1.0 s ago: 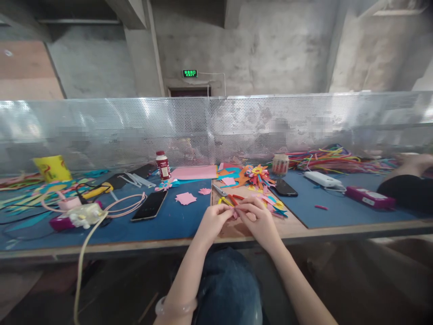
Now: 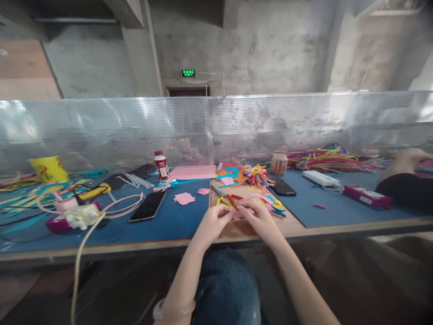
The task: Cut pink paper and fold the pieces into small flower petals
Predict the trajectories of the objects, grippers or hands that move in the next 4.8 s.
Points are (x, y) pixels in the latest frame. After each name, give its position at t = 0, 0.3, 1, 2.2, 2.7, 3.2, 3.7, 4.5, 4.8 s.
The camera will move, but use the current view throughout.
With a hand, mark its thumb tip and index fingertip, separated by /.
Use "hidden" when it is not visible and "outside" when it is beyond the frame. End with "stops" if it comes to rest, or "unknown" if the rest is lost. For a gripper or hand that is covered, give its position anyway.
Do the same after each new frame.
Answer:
left hand: (235, 212)/(237, 216) (234, 212)/(234, 213) (234, 210)/(232, 209) stops

